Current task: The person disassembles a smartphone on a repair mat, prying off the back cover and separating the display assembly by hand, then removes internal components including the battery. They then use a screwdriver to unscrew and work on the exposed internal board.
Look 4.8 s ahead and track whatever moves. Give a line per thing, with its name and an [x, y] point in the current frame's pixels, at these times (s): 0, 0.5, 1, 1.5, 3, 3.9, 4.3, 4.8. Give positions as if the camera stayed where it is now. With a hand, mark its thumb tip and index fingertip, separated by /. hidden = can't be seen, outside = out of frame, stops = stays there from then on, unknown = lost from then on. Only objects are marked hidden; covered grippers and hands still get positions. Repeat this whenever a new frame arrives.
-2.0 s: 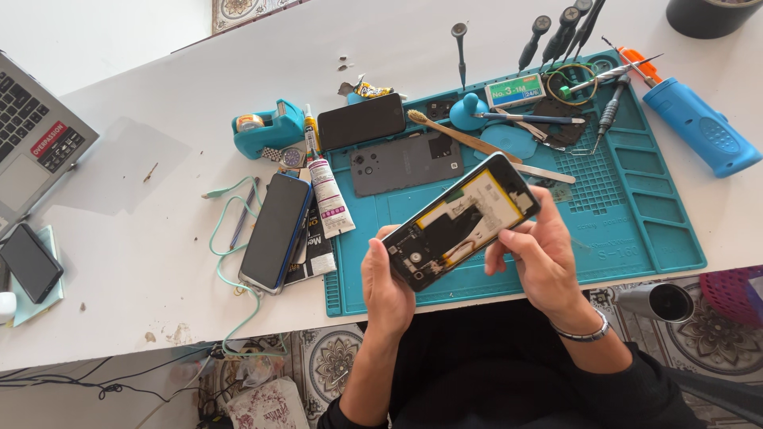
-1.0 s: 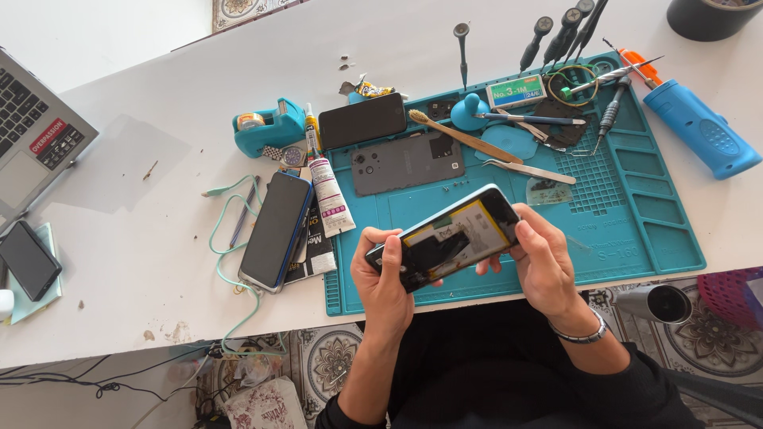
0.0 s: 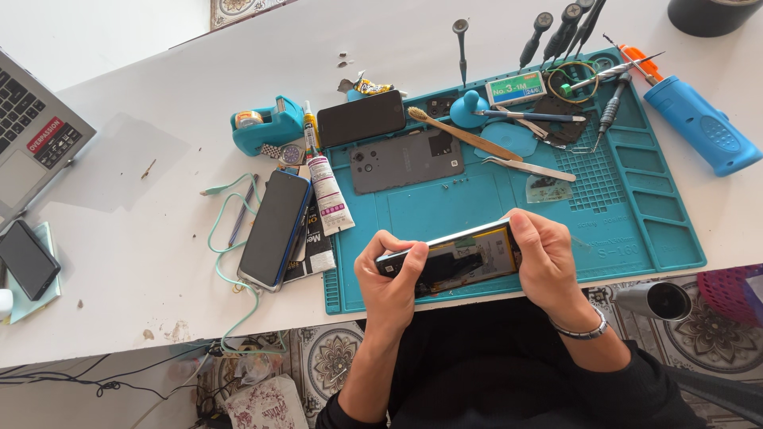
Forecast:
opened smartphone with exposed battery: [452, 257] [456, 257] [457, 254] [428, 243] [367, 241] [392, 239] [412, 245] [443, 270]
left hand: [422, 244]/[413, 258] [420, 237]/[417, 244] [409, 239]/[407, 235] [356, 269]/[381, 203] [388, 240]/[377, 197] [446, 274]/[438, 255] [461, 295]/[454, 267] [451, 289]/[460, 269]
right hand: [519, 217]/[504, 249] [523, 212]/[493, 234] [528, 232]/[508, 202] [502, 241]/[488, 211] [430, 283]/[440, 279] [463, 248]/[458, 279] [464, 255]/[471, 282] [477, 255]/[455, 277]

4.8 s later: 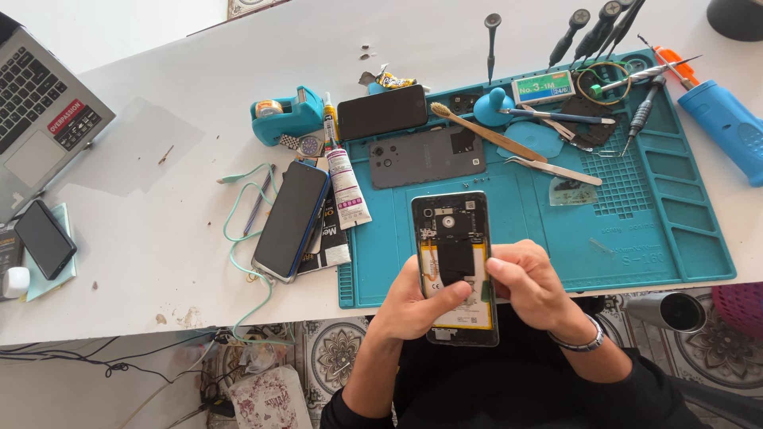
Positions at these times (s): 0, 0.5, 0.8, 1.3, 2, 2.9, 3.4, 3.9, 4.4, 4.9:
opened smartphone with exposed battery: [455, 269] [462, 270] [451, 239] [468, 244] [478, 239] [475, 247] [478, 239] stops
dark gray precision screwdriver: [641, 114] [641, 114] [641, 114] [641, 114] [641, 114] [641, 114] [633, 122] [627, 127] [660, 88] [614, 84]
left hand: [464, 289]/[474, 269] [427, 248]/[468, 265] [419, 243]/[457, 243] [455, 266]/[466, 250] [436, 266]/[400, 207] [458, 282]/[420, 219] [450, 131]/[438, 102] [432, 135]/[431, 112] [435, 137]/[431, 118] [452, 152]/[446, 129]
right hand: [492, 256]/[467, 277] [500, 246]/[470, 261] [495, 232]/[472, 227] [515, 229]/[495, 226] [544, 214]/[512, 215] [571, 214]/[581, 151] [550, 149]/[562, 141] [622, 103]/[637, 95] [636, 108]/[667, 107] [586, 94]/[581, 79]

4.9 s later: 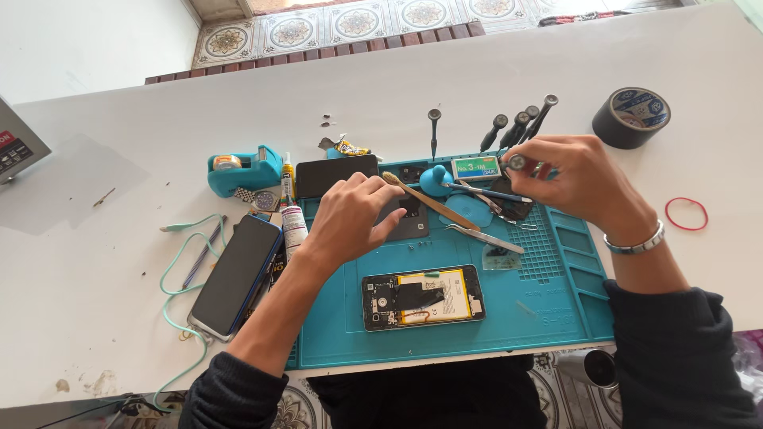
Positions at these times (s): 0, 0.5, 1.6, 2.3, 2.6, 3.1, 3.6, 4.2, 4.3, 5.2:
dark gray precision screwdriver: [532, 168] [607, 109] [445, 206] [443, 209] [442, 210] [442, 210] [465, 239] [461, 242] [462, 247] [474, 253]
left hand: [401, 213]/[397, 192] [396, 215]/[391, 206] [424, 243]/[419, 227] [419, 229]/[409, 223] [419, 228]/[410, 223] [424, 233]/[415, 223] [440, 257]/[434, 238] [429, 244]/[429, 240] [429, 244]/[429, 240] [398, 239]/[404, 235]
right hand: [512, 173]/[507, 161] [613, 91]/[612, 101] [450, 210]/[445, 199] [448, 214]/[441, 200] [448, 216]/[440, 201] [447, 216]/[441, 201] [459, 227]/[451, 210] [453, 238]/[445, 224] [456, 244]/[455, 232] [451, 239]/[449, 230]

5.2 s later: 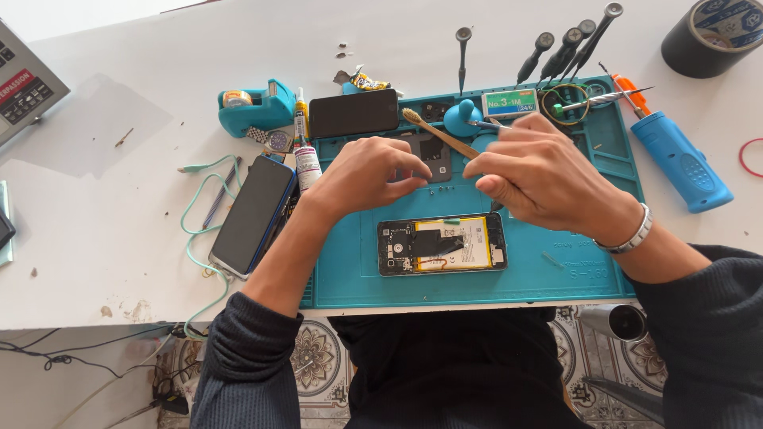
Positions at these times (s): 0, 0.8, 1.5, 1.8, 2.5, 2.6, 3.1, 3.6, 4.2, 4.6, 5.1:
dark gray precision screwdriver: [497, 203] [496, 205] [499, 196] [503, 192] [506, 167] [507, 168] [507, 166] [499, 164] stops
left hand: [419, 185]/[424, 182] [426, 184]/[430, 181] [421, 174]/[424, 170] [428, 189]/[431, 186] [429, 187]/[438, 186] [431, 186]/[436, 186] [435, 185]/[428, 181] [441, 156]/[442, 160] [442, 156]/[446, 168] stops
right hand: [473, 187]/[472, 177] [469, 181]/[467, 185] [460, 202]/[473, 183] [476, 203]/[475, 182] [479, 155]/[492, 153] [478, 158]/[489, 154] [479, 156]/[490, 153] stops

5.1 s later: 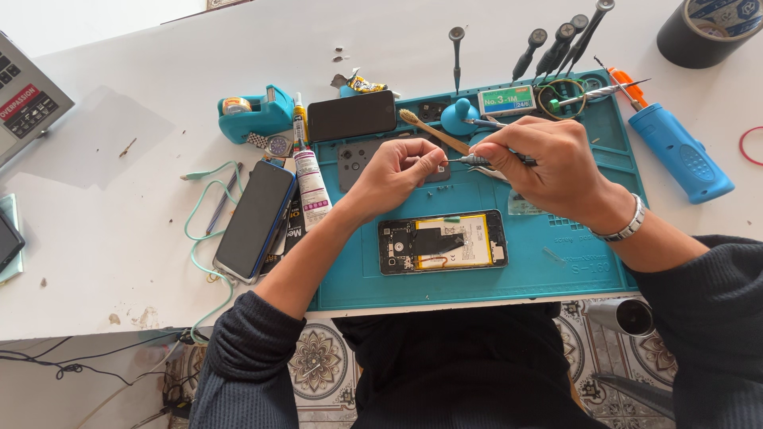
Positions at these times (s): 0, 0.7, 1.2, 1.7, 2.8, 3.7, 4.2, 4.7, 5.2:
dark gray precision screwdriver: [495, 160] [511, 166] [509, 186] [558, 211] [546, 224] [547, 217] [548, 215] [527, 236] [521, 239]
left hand: [442, 155]/[446, 169] [464, 199]/[461, 195] [489, 201]/[488, 198] [493, 207]/[496, 202] [483, 192]/[484, 208] [490, 210]/[502, 204] [477, 282]/[491, 193] [478, 270]/[485, 194] [477, 270]/[484, 200]
right hand: [478, 154]/[483, 148] [477, 162]/[510, 137] [503, 206]/[522, 154] [532, 211]/[607, 197] [529, 223]/[592, 225] [535, 221]/[604, 201] [537, 223]/[586, 189] [518, 246]/[544, 217] [514, 249]/[535, 219]

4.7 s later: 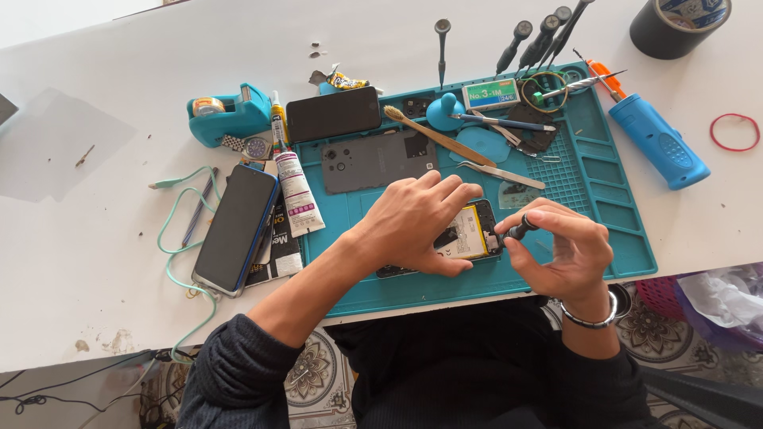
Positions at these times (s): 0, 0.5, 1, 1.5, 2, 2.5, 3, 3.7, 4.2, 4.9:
dark gray precision screwdriver: [517, 230] [512, 233] [513, 233] [515, 232] [517, 232] [517, 231] [515, 231] [515, 232] [508, 243] [505, 244]
left hand: [469, 266]/[472, 189] [469, 266]/[471, 195] [473, 268]/[474, 201] [477, 276]/[472, 212] stops
right hand: [508, 240]/[535, 210] [504, 243]/[526, 212] [502, 243]/[527, 212] [504, 240]/[527, 210] [502, 243]/[530, 211] [504, 242]/[530, 213] [502, 242]/[528, 213] [502, 241]/[528, 213] [505, 253]/[521, 222] [501, 252]/[510, 226]

